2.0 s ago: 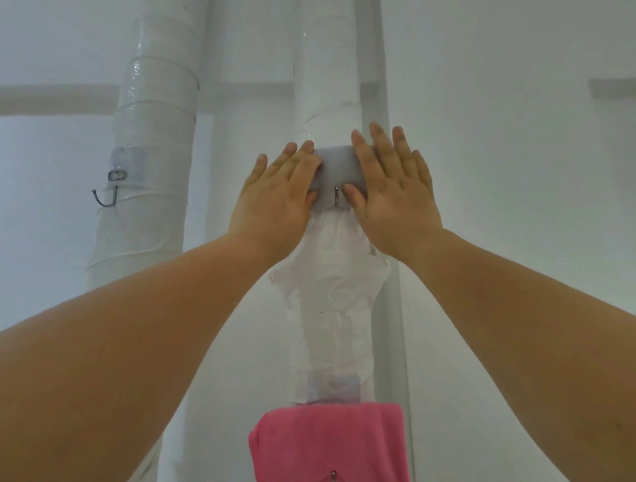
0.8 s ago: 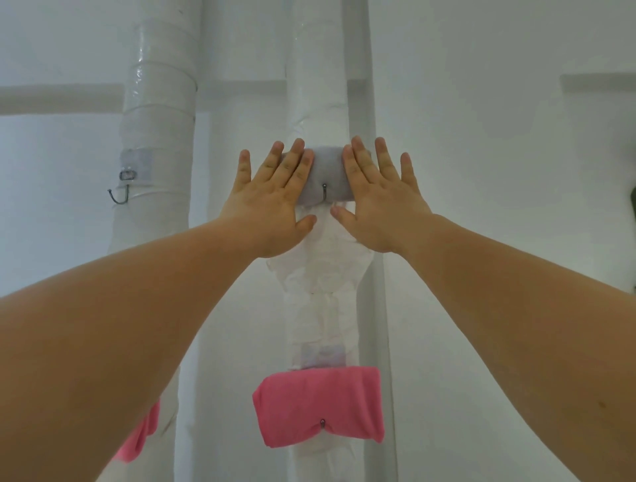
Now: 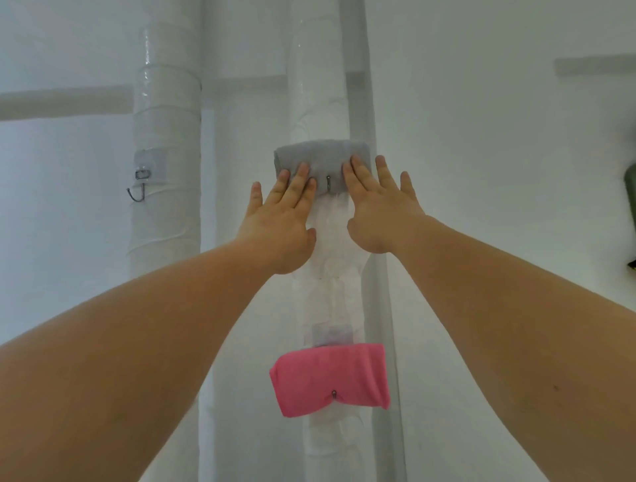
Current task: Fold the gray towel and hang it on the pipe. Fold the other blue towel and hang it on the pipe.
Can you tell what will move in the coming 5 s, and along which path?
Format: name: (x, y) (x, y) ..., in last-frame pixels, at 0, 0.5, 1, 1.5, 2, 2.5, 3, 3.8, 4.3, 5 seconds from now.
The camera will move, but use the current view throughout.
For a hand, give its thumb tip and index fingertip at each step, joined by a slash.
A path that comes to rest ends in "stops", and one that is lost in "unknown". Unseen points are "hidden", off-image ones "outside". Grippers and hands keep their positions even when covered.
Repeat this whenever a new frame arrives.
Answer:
left hand: (316, 224)/(310, 174) (305, 219)/(309, 168) (296, 222)/(297, 171) (233, 274)/(217, 218) outside/(22, 375) outside unknown
right hand: (359, 215)/(350, 160) (354, 220)/(353, 165) (342, 218)/(348, 161) (277, 286)/(299, 230) (54, 467)/(102, 396) outside unknown

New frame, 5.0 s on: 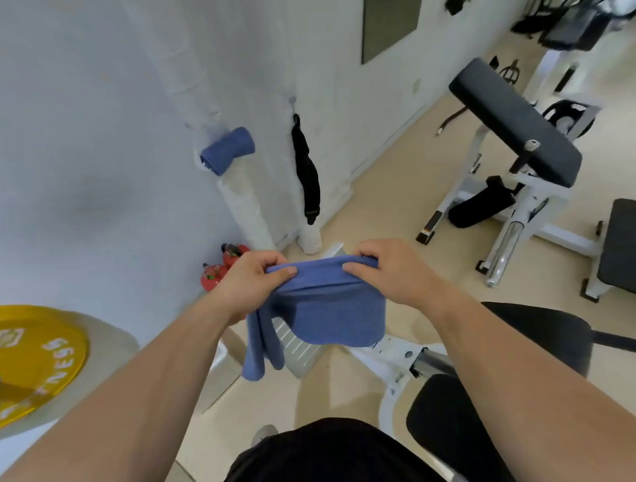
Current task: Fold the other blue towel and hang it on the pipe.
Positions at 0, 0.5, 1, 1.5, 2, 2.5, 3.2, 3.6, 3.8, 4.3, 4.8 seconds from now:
blue towel: (318, 303) (177, 299) (111, 316) (54, 333) (88, 297) (25, 313) (19, 315) (13, 303) outside outside outside
left hand: (293, 267)/(289, 279) (176, 293)/(151, 308) (121, 337)/(96, 345) (108, 294)/(110, 304) (103, 307)/(105, 317) (97, 283)/(98, 273) (77, 278)/(87, 276) (75, 275)/(92, 286) (69, 275)/(86, 271) (50, 272)/(86, 280) (63, 269)/(78, 277)
right hand: (346, 265)/(370, 274) (228, 270)/(247, 270) (205, 231)/(212, 246) (110, 301)/(99, 287) (165, 253)/(161, 263) (109, 278)/(101, 265) (101, 281)/(90, 277) (93, 273)/(83, 278) (79, 268)/(79, 279) (66, 277)/(70, 280) (80, 302)/(76, 279)

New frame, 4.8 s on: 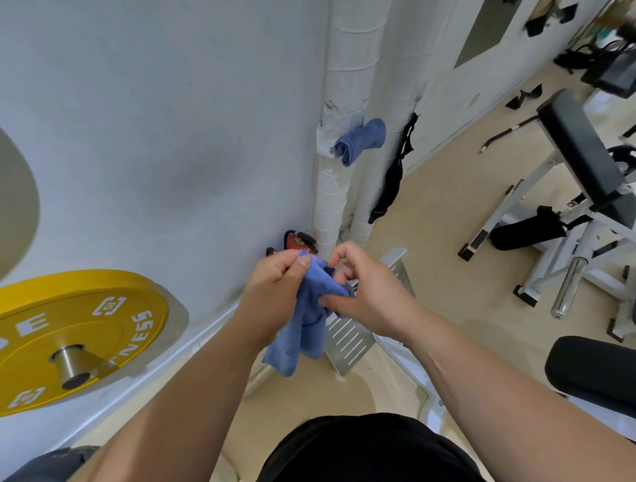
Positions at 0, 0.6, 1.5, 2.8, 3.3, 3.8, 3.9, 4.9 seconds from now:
blue towel: (308, 313) (294, 278) (332, 281) (429, 262) (444, 229) (484, 209) (497, 210) (452, 223)
left hand: (303, 257)/(326, 270) (210, 214)/(219, 235) (237, 232)/(254, 230) (427, 236)/(430, 220) (405, 211)/(428, 192) (427, 187)/(460, 172) (447, 188)/(470, 176) (442, 170)/(460, 163)
right hand: (325, 298)/(331, 273) (374, 266)/(388, 276) (434, 235)/(416, 229) (413, 228)/(432, 215) (454, 208)/(472, 209) (480, 152)/(500, 151) (484, 157)/(507, 159) (461, 239)/(455, 233)

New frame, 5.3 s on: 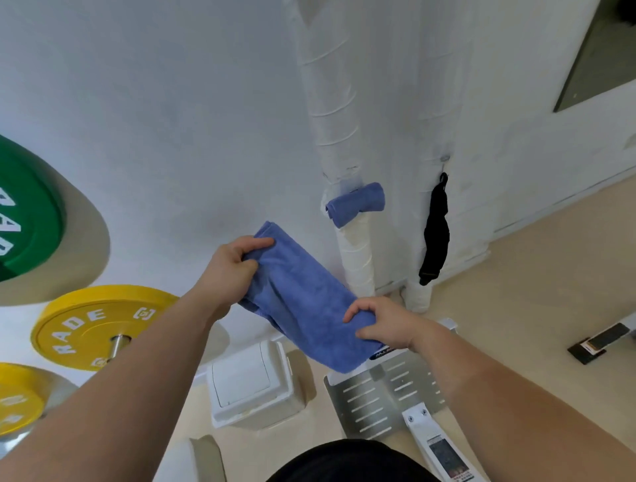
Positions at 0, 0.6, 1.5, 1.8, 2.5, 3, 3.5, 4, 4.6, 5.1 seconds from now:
blue towel: (306, 298) (327, 316) (326, 324) (336, 310) (343, 292) (338, 283) (342, 272) (330, 231) (289, 178) (244, 124)
left hand: (249, 265)/(273, 240) (275, 299)/(294, 276) (313, 301)/(330, 282) (327, 313)/(335, 271) (334, 304)/(314, 271) (302, 276)/(265, 244) (327, 284)/(321, 250) (310, 245)/(301, 205) (266, 192)/(266, 189) (226, 122)/(222, 97)
right hand: (359, 332)/(344, 322) (363, 295)/(366, 289) (327, 290)/(324, 273) (339, 263)/(340, 264) (363, 241)/(359, 232) (369, 271)/(354, 272) (357, 281)/(346, 245) (355, 251)/(339, 197) (307, 184)/(294, 166) (258, 121)/(255, 89)

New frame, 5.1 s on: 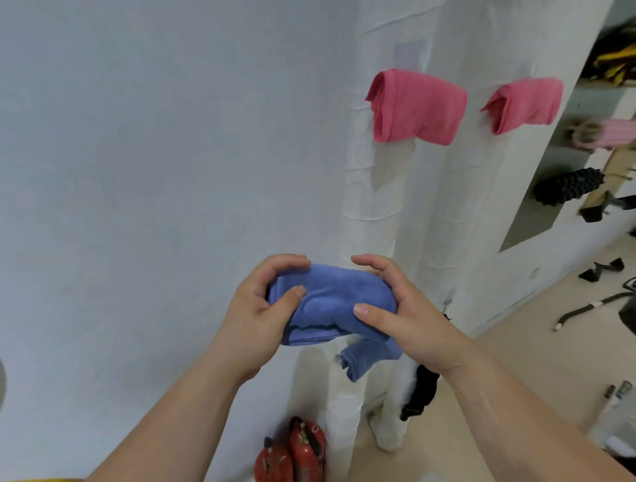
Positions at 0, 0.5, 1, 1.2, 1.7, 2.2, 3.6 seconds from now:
blue towel: (332, 303) (353, 223) (517, 87) outside outside outside outside
left hand: (298, 290)/(311, 269) (332, 240)/(336, 224) (477, 102)/(514, 90) (507, 29)/outside outside outside outside
right hand: (353, 304)/(351, 263) (375, 215)/(385, 189) (531, 102)/(544, 76) (550, 12)/outside outside outside outside

